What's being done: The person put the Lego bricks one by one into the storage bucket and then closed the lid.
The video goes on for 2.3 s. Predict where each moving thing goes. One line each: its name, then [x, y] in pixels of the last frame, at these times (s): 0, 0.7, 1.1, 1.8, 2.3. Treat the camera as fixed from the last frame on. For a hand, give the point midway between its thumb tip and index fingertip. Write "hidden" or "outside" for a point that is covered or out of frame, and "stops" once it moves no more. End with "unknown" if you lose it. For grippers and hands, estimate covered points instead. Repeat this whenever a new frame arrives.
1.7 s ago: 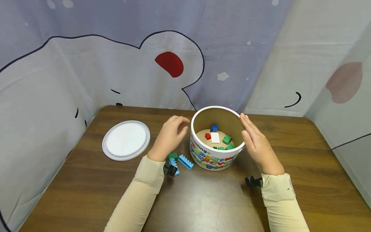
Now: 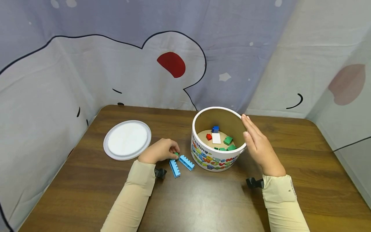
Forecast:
small green Lego brick: [176, 154] [175, 144] [180, 139] [192, 127] [202, 122]
left hand: [177, 155] [179, 145] [182, 139] [193, 127] [202, 122]

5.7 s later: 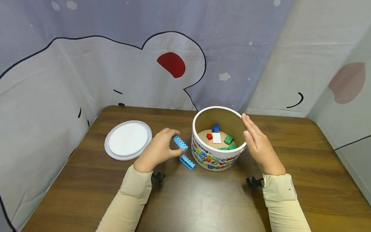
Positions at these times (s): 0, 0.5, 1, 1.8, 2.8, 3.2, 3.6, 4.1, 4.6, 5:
long light blue Lego brick: [180, 143] [189, 128] [205, 124] [203, 138] stops
long light blue Lego brick: [187, 162] [187, 162] [187, 162] [187, 162] [187, 163] [187, 162] [186, 160] [191, 155] [197, 139] [202, 135]
left hand: [180, 142] [187, 128] [202, 123] [183, 130] [180, 157] [179, 156] [182, 153] [186, 147] [190, 133] [193, 131]

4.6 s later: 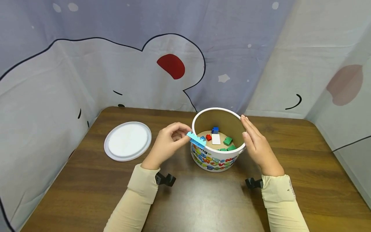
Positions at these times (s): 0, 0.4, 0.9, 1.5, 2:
left hand: [189, 134] [193, 132] [192, 131] [163, 118] [130, 117]
right hand: [239, 125] [239, 125] [239, 125] [239, 125] [231, 132]

